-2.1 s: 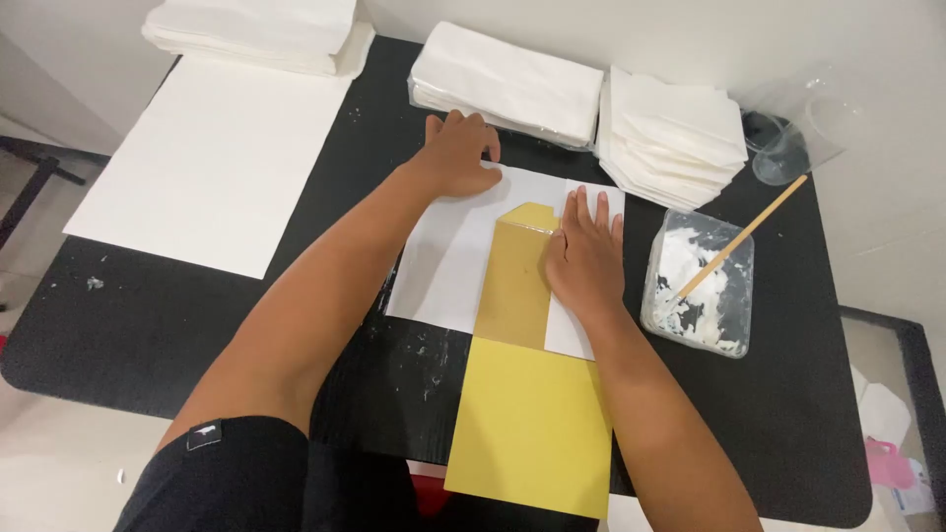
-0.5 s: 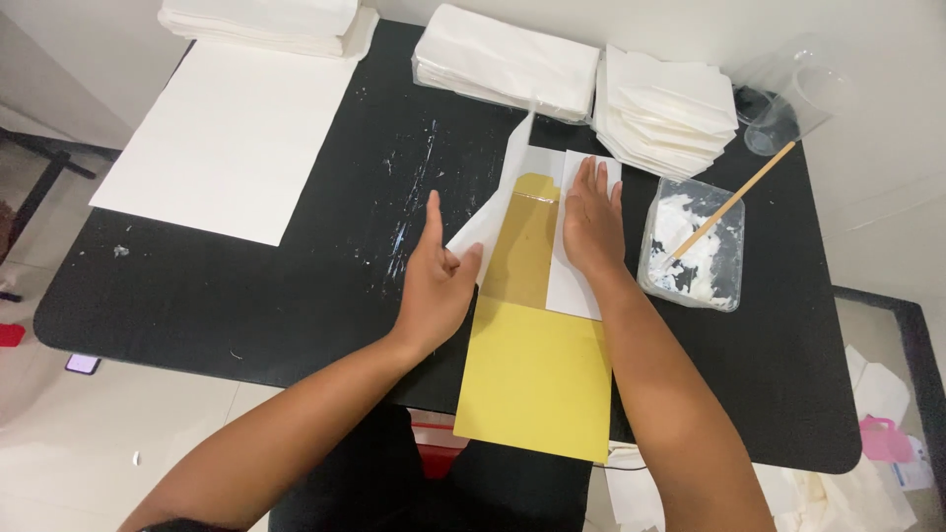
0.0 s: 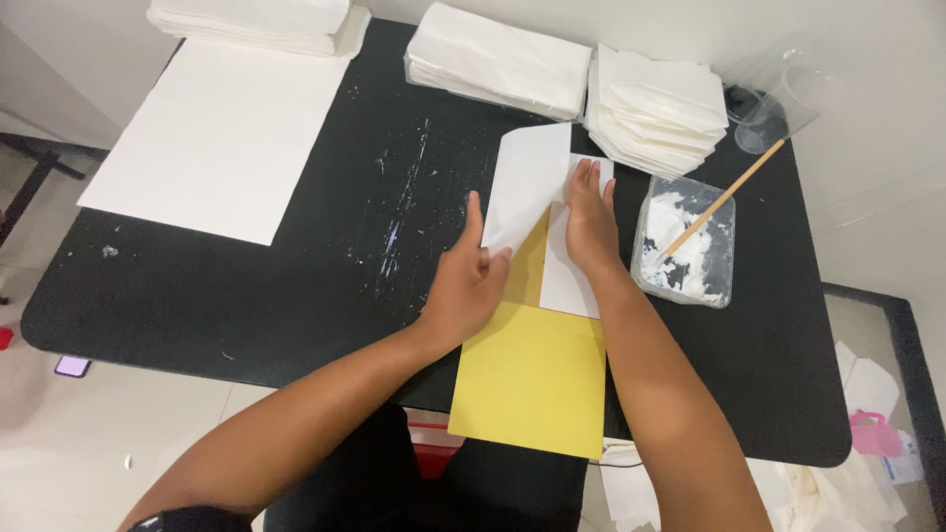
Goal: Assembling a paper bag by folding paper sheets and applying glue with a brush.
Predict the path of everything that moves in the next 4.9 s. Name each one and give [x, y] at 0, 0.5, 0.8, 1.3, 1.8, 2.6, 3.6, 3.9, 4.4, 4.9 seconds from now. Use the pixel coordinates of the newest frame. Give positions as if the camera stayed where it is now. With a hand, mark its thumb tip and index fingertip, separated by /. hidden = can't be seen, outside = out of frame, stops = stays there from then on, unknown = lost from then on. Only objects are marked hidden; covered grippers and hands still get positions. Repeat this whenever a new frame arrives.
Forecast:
white paper sheet (bag): [532, 214] [544, 224] [545, 227] [543, 227] [541, 226] [545, 226] [536, 223] [516, 218] [515, 226] [513, 218]
yellow cardboard template: [532, 359] [532, 359] [532, 359] [532, 359] [532, 359] [532, 359] [526, 367] [508, 368] [505, 361] [504, 360]
left hand: [497, 257]/[466, 202] [530, 272]/[516, 206] [535, 285]/[536, 221] [544, 341]/[551, 291] [550, 354]/[554, 303] [565, 259]/[566, 224] [544, 376]/[560, 315] [529, 347]/[532, 289] [543, 176]/[541, 149] [514, 364]/[528, 312]
right hand: [582, 196]/[585, 163] [587, 199]/[595, 160] [588, 200]/[596, 162] [590, 200]/[596, 162] [589, 189]/[595, 158] [601, 181]/[600, 157] [616, 174]/[603, 151] [557, 201]/[563, 172] [554, 208]/[560, 179] [552, 209]/[560, 179]

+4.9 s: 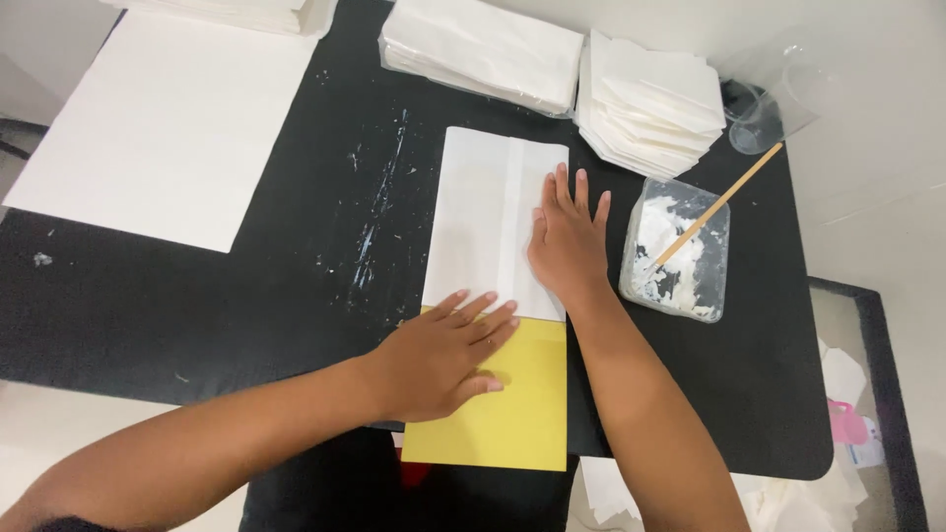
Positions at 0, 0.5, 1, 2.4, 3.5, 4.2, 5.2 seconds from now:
yellow cardboard template: [491, 378] [491, 378] [474, 368] stops
left hand: [498, 385]/[514, 326] [530, 182]/[532, 152] [495, 331]/[515, 284] [480, 187]/[471, 154] [475, 175]/[471, 151] [478, 179]/[478, 153] [486, 179]/[498, 162]
right hand: [540, 212]/[549, 179] [541, 211]/[551, 179] [541, 206]/[552, 174] [539, 188]/[557, 179] [543, 186]/[557, 175] [536, 191]/[558, 177] [543, 197]/[550, 176]

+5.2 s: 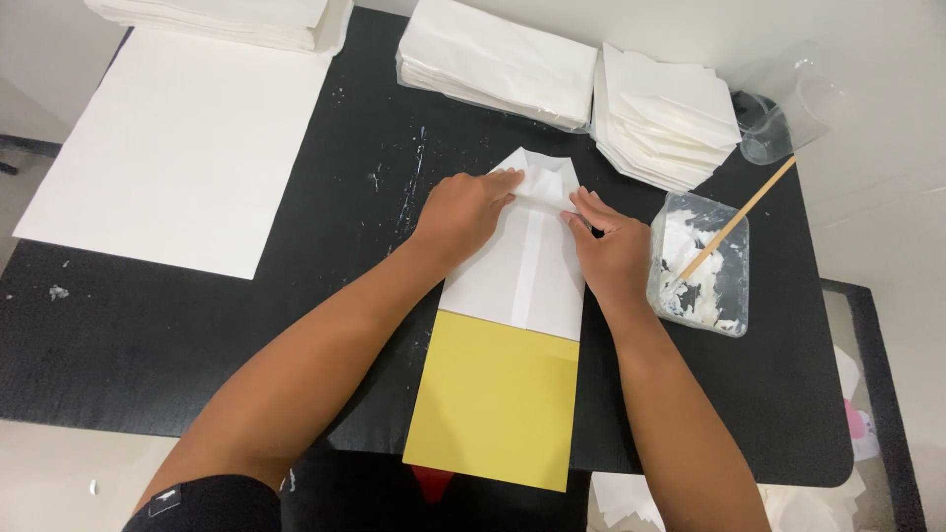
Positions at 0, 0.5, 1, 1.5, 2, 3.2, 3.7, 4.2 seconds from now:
left hand: [507, 196]/[518, 178] [498, 221]/[516, 203] [514, 238]/[520, 212] [498, 202]/[512, 206] [524, 222]/[535, 219] [516, 273]/[516, 245] [515, 247]/[543, 235] [520, 237]/[535, 224]
right hand: [565, 214]/[572, 192] [567, 234]/[562, 211] stops

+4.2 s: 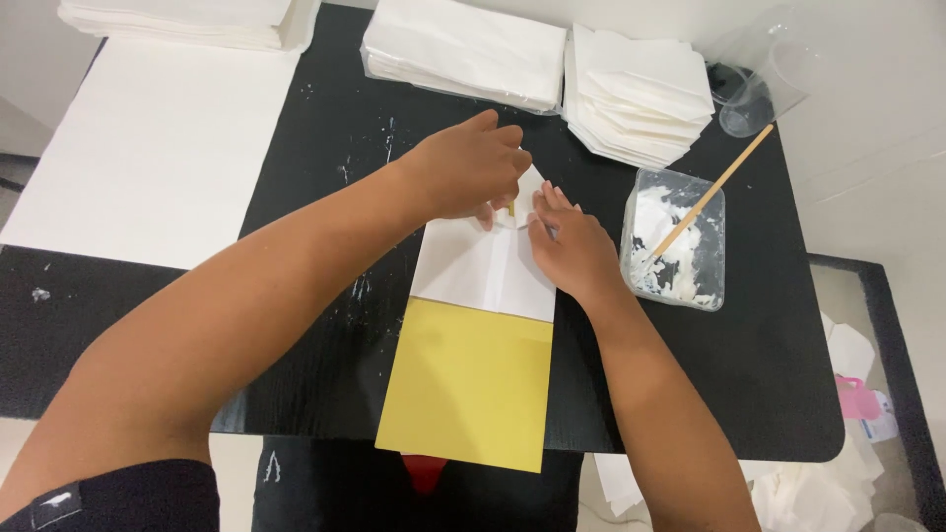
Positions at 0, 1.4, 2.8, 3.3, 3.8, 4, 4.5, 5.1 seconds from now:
left hand: [484, 222]/[499, 207] [484, 238]/[502, 212] [499, 282]/[497, 231] [483, 288]/[491, 245] [512, 212]/[519, 169] [514, 225]/[527, 163] [500, 255]/[524, 159] [498, 255]/[521, 154]
right hand: [533, 220]/[536, 194] [527, 219]/[536, 197] [523, 219]/[536, 196] [491, 223]/[539, 189] [482, 239]/[539, 188] [480, 241]/[540, 188] [517, 211]/[563, 181] [497, 226]/[489, 202]

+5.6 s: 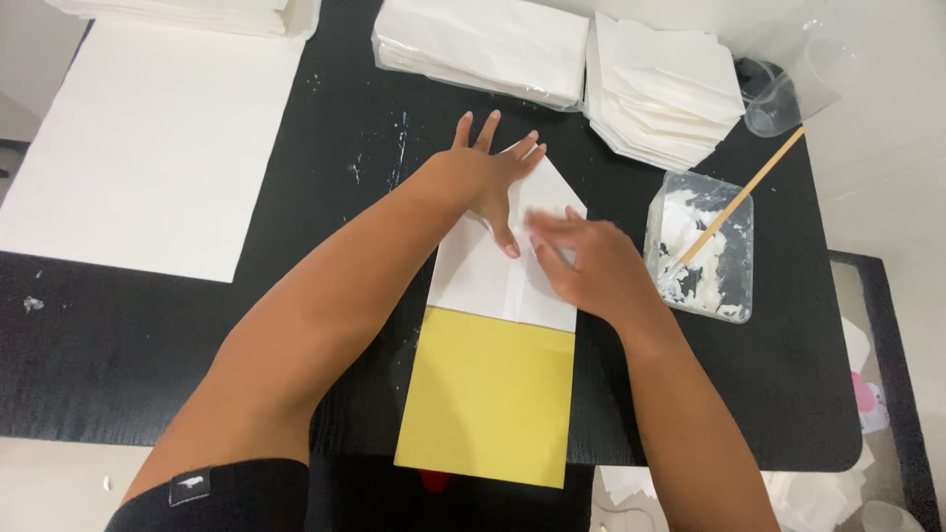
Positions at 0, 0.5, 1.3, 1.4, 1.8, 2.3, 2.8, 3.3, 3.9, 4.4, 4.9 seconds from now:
white paper sheet (bag): [510, 242] [511, 242] [514, 244] [514, 244] [509, 243] [510, 241] [509, 240] [509, 240] [515, 272] [510, 287] [508, 287]
yellow cardboard template: [489, 384] [489, 384] [489, 384] [489, 384] [489, 384] [489, 384] [489, 384] [489, 384] [527, 425] [513, 445] [512, 446]
left hand: [518, 264]/[539, 151] [517, 255]/[521, 196] [526, 283]/[549, 163] [537, 264]/[550, 162] [522, 263]/[549, 160] [505, 261]/[510, 202] [475, 222]/[500, 186] [478, 226]/[492, 203] [508, 269]/[511, 245] [509, 261]/[511, 248] [503, 257]/[505, 235]
right hand: [540, 248]/[524, 225] [537, 255]/[513, 228] [551, 249]/[527, 231] [551, 249]/[534, 225] [558, 232]/[585, 205] [526, 239]/[547, 199] [527, 244]/[521, 219] [518, 250]/[513, 248] [530, 254]/[523, 253] [521, 239]/[517, 238] [519, 232]/[512, 229]

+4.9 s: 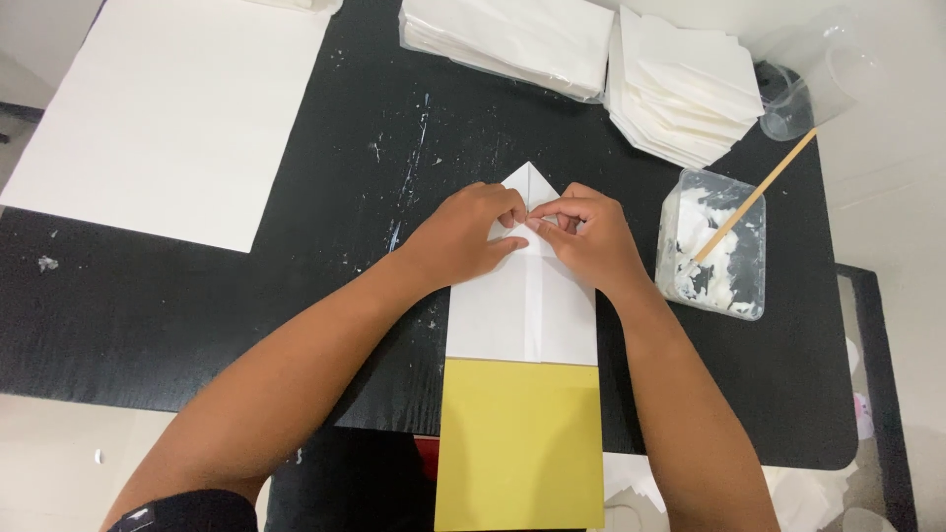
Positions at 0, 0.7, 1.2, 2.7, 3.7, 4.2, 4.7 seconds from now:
white paper sheet (bag): [523, 275] [522, 274] [525, 275] [513, 320] [530, 304] [541, 293] [540, 294]
yellow cardboard template: [520, 432] [520, 431] [522, 432] [566, 470] [565, 462] [565, 457] [556, 452]
left hand: [519, 244]/[523, 223] [525, 250]/[537, 216] [507, 235]/[504, 229] [536, 239]/[526, 231] [510, 226]/[507, 216] [506, 228]/[506, 210] [519, 212]/[529, 195]
right hand: [537, 221]/[530, 217] [539, 227]/[536, 223] [539, 227]/[548, 211] [512, 277]/[531, 205] [534, 257]/[553, 190] [549, 245]/[570, 182] [547, 241]/[567, 185]

